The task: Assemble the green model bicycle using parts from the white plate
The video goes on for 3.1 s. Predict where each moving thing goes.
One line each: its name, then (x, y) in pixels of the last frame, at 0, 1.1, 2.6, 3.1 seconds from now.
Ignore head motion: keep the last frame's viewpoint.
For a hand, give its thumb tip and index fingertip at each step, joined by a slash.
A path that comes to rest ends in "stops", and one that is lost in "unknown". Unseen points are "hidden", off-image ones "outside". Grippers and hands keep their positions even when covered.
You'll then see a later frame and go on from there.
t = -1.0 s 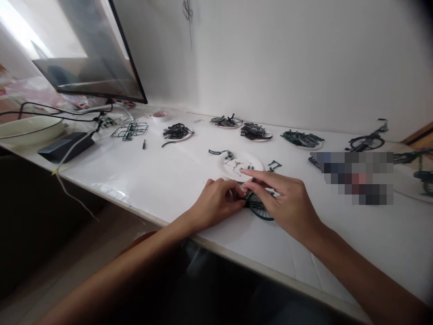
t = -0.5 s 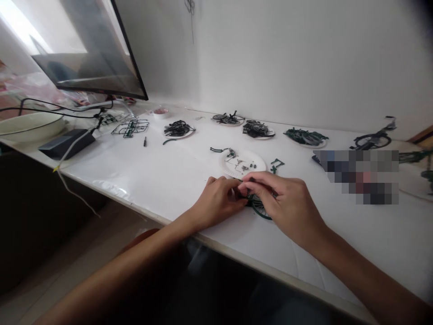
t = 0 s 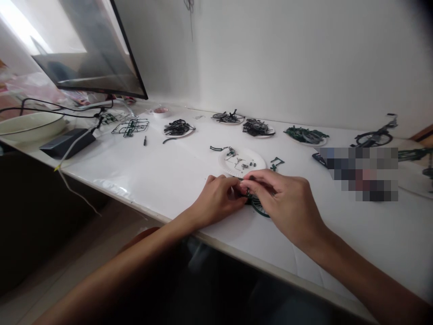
green model bicycle frame with wheel: (255, 200) (269, 207) (264, 208) (263, 191)
left hand: (244, 197)/(244, 196) (245, 203)/(251, 205) (257, 208)/(257, 210) (247, 186)/(253, 188)
right hand: (247, 183)/(246, 184) (263, 187)/(280, 200) (260, 183)/(262, 190) (270, 169)/(271, 179)

